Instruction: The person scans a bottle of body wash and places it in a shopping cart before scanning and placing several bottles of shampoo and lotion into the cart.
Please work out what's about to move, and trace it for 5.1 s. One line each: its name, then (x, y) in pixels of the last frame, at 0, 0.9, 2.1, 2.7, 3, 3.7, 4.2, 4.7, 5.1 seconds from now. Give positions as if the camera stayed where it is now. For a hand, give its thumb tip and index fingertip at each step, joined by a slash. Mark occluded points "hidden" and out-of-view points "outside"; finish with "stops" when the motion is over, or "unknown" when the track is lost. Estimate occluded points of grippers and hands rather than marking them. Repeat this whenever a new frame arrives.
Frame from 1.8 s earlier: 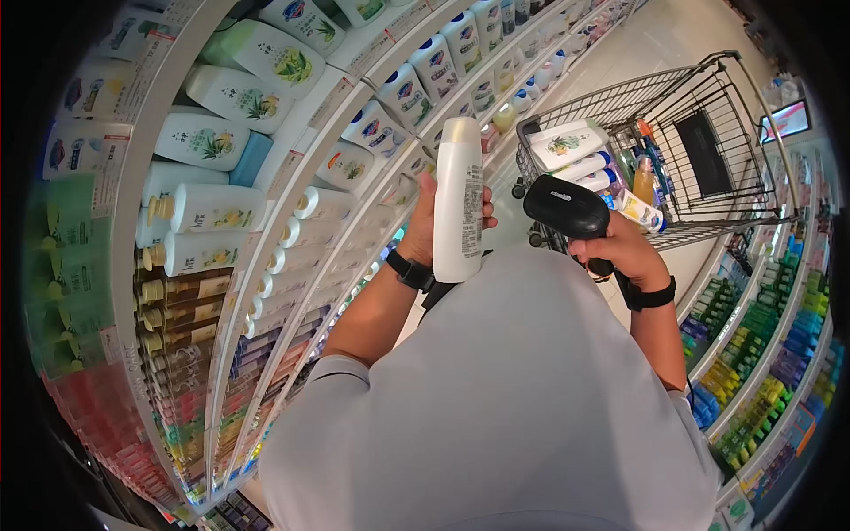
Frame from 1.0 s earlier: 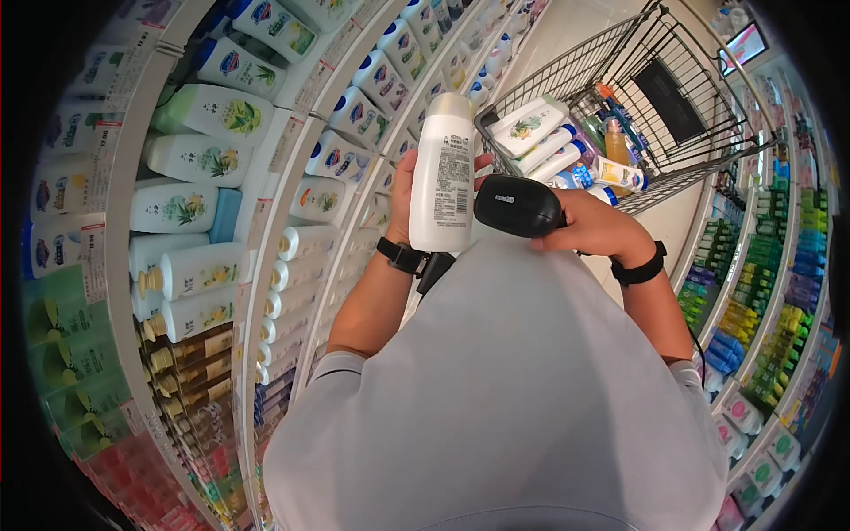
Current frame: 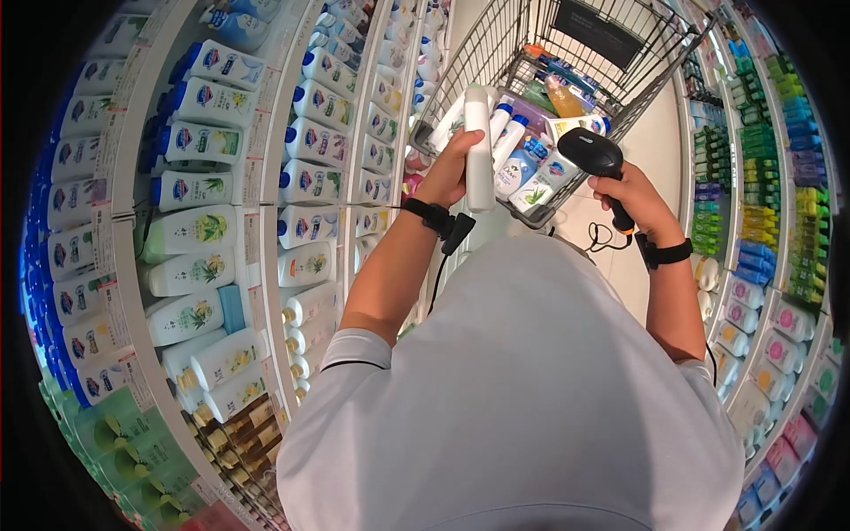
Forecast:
black handheld barcode scanner: (594, 155) (604, 152) (449, 296) (434, 306) (425, 306) (390, 317) (352, 376) (346, 403) (351, 416)
white body wash bottle with beige cap: (478, 149) (543, 159) (536, 167) stops
white Slek bottle with gold pump: (224, 358) (224, 358) (220, 351) (218, 344) (211, 341) (215, 376) (365, 374) (354, 375) (349, 368)
left hand: (479, 133)/(487, 134) (535, 191)/(516, 149) (199, 376)/(185, 390) (212, 368)/(204, 383) (215, 371)/(202, 382) (236, 424)/(202, 437) (309, 399)/(316, 374) (312, 412)/(328, 371) (314, 400)/(331, 365)
right hand: (592, 181)/(592, 181) (608, 172)/(606, 174) (459, 315)/(463, 307) (445, 325)/(450, 317) (439, 325)/(442, 318) (405, 342)/(400, 315) (376, 404)/(357, 367) (370, 425)/(349, 396) (380, 431)/(348, 412)

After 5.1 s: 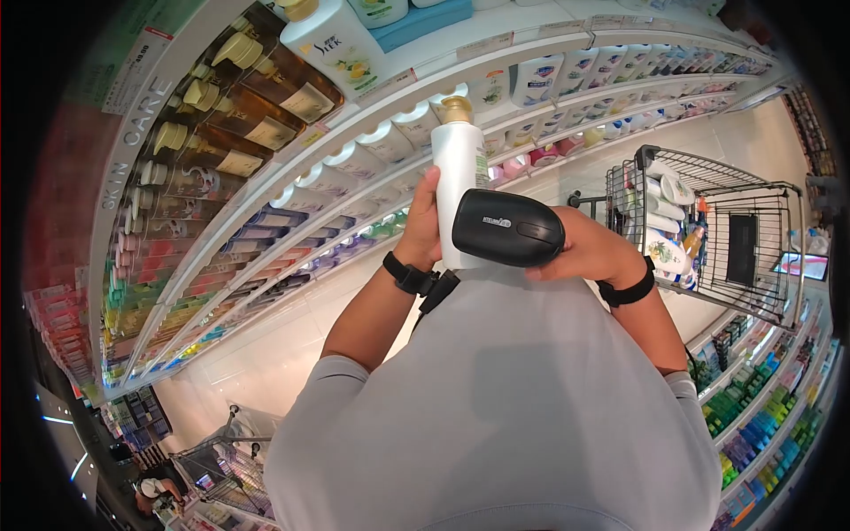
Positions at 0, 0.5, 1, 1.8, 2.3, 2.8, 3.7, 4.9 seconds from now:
black handheld barcode scanner: (509, 228) (560, 230) (574, 237) (582, 247) (683, 290) (705, 341) (694, 293) (659, 271)
white Slek bottle with gold pump: (460, 186) (461, 194) (490, 188) (507, 187) (620, 197) (659, 223) hidden (714, 264)
left hand: (431, 163)/(481, 164) (430, 156)/(500, 165) (478, 150)/(527, 161) (507, 147)/(556, 165) (674, 205)/(667, 204) (675, 251)/(688, 216) (652, 218)/(648, 188) (361, 6)/(290, 11)
right hand: (535, 279)/(500, 220) (571, 276)/(553, 234) (579, 283)/(569, 241) (587, 291)/(581, 254) (677, 324)/(674, 301) (697, 357)/(695, 349) (689, 315)/(687, 309) (656, 294)/(652, 285)

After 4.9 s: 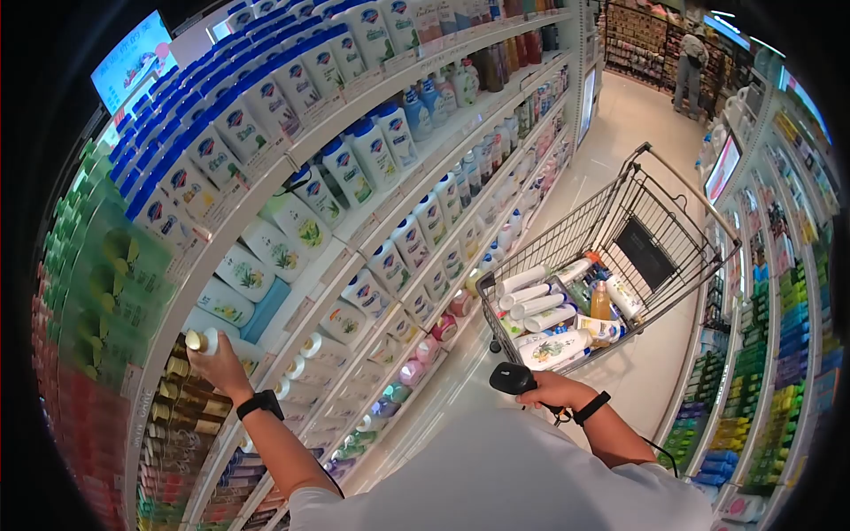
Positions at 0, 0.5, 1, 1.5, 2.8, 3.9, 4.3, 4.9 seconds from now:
black handheld barcode scanner: (514, 381) (521, 382) (521, 382) (506, 393) (582, 384) (618, 358) (610, 357) (522, 361)
white Slek bottle with gold pump: (227, 350) (228, 350) (232, 352) (423, 389) (515, 359) (535, 349) (513, 337) (286, 354)
left hand: (218, 333)/(189, 343) (224, 338)/(198, 349) (217, 354)/(180, 363) (389, 350)/(425, 341) (500, 331)/(540, 333) (542, 338)/(543, 334) (531, 339)/(510, 313) (319, 359)/(262, 367)
right hand: (519, 401)/(519, 394) (525, 404)/(527, 400) (525, 407)/(526, 398) (521, 426)/(506, 402) (602, 407)/(584, 385) (621, 381)/(616, 374) (612, 380)/(609, 375) (532, 381)/(525, 374)

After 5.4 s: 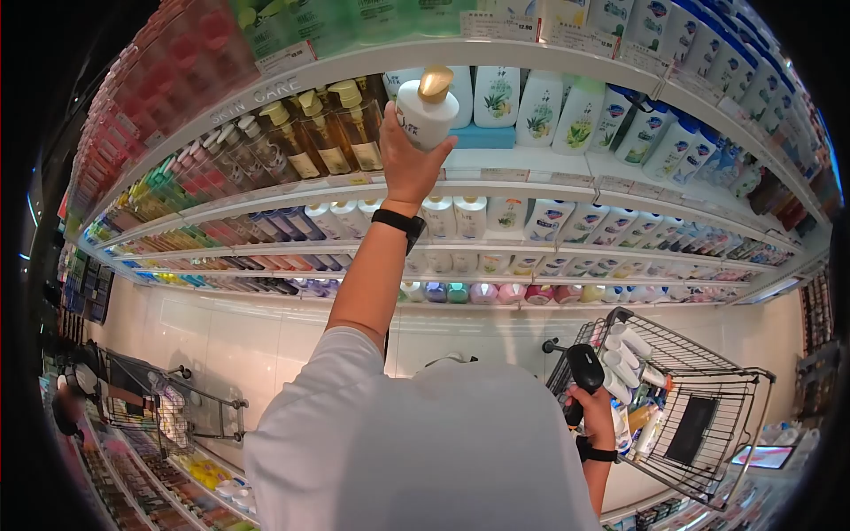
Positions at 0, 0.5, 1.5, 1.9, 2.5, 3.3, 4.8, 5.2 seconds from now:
black handheld barcode scanner: (584, 370) (589, 373) (582, 382) (588, 389) (618, 442) (554, 517) outside (577, 524)
white Slek bottle with gold pump: (426, 115) (417, 112) (407, 119) stops
left hand: (453, 143)/(391, 103) (449, 133)/(387, 110) (426, 155)/(384, 132) (440, 162)/(403, 136) (559, 399)/(575, 389) (597, 426)/(612, 417) (648, 432)/(654, 437) (646, 430)/(654, 433)
right hand: (571, 390)/(573, 382) (577, 388)/(577, 386) (570, 398)/(571, 393) (574, 402)/(576, 400) (603, 445)/(605, 444) (547, 513)/(544, 514) outside (574, 523)/(568, 525)

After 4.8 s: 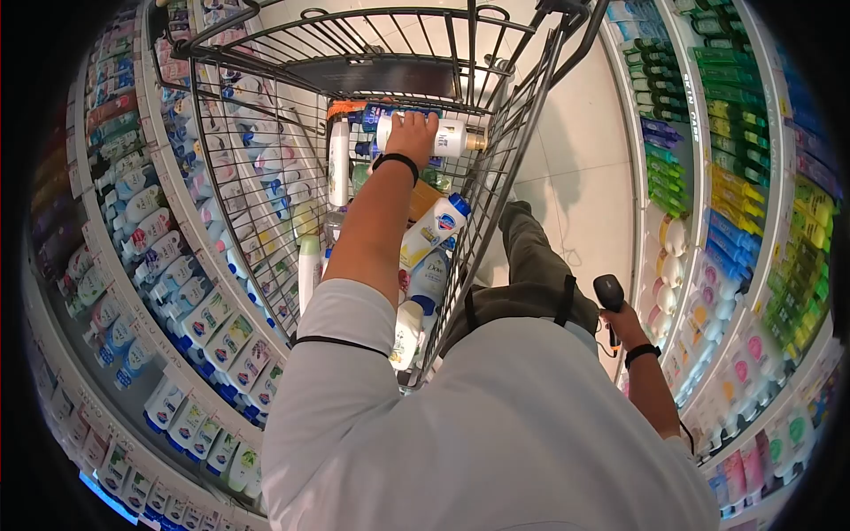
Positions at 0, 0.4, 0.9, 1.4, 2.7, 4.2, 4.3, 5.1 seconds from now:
black handheld barcode scanner: (608, 295) (595, 264) (611, 279) (593, 261) (436, 423) (362, 452) stops
white Slek bottle with gold pump: (428, 135) (433, 137) (432, 139) (367, 224) (335, 529) (302, 514) (302, 515) outside
left hand: (421, 141)/(429, 115) (418, 153)/(418, 126) (426, 157)/(427, 126) (383, 242)/(366, 195) (334, 510)/(332, 515) (299, 489)/(302, 497) (299, 490)/(301, 497) (308, 488)/(297, 494)
right hand: (602, 312)/(606, 310) (586, 284)/(592, 279) (603, 297)/(606, 294) (589, 282)/(593, 275) (452, 433)/(450, 420) (380, 458)/(377, 451) stops

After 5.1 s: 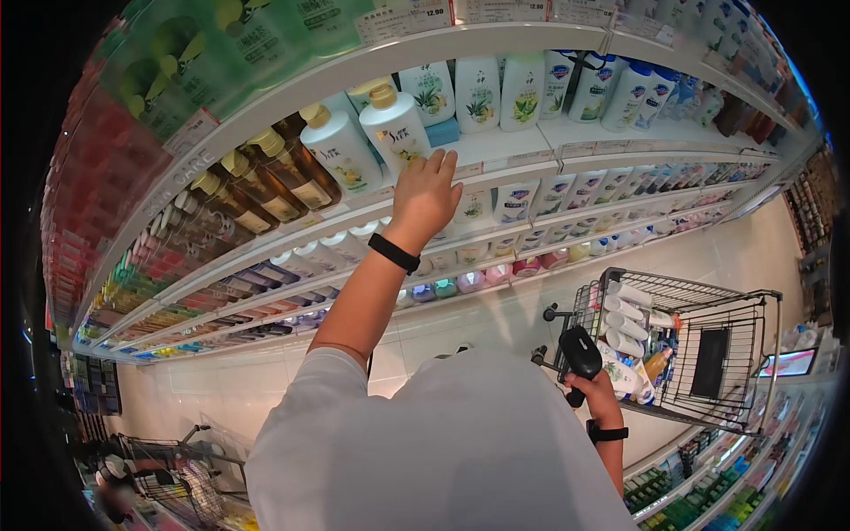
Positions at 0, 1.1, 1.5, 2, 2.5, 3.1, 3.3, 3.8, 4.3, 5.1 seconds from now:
black handheld barcode scanner: (579, 354) (568, 361) (567, 365) (562, 362) (565, 361) (564, 365) (564, 365) (558, 363) (562, 367) (554, 363)
left hand: (460, 186)/(455, 153) (444, 199)/(441, 160) (446, 167)/(451, 149) (414, 165)/(418, 157) (417, 162)/(420, 157) (421, 164)/(426, 161) (420, 166)/(442, 160) (266, 398)/(485, 36) unknown
right hand: (570, 380)/(571, 372) (555, 382)/(559, 379) (551, 386)/(556, 383) (547, 382)/(551, 378) (550, 381)/(554, 378) (551, 384)/(555, 381) (552, 384)/(555, 382) (543, 384)/(548, 376) (547, 387)/(552, 382) (540, 387)/(545, 375)

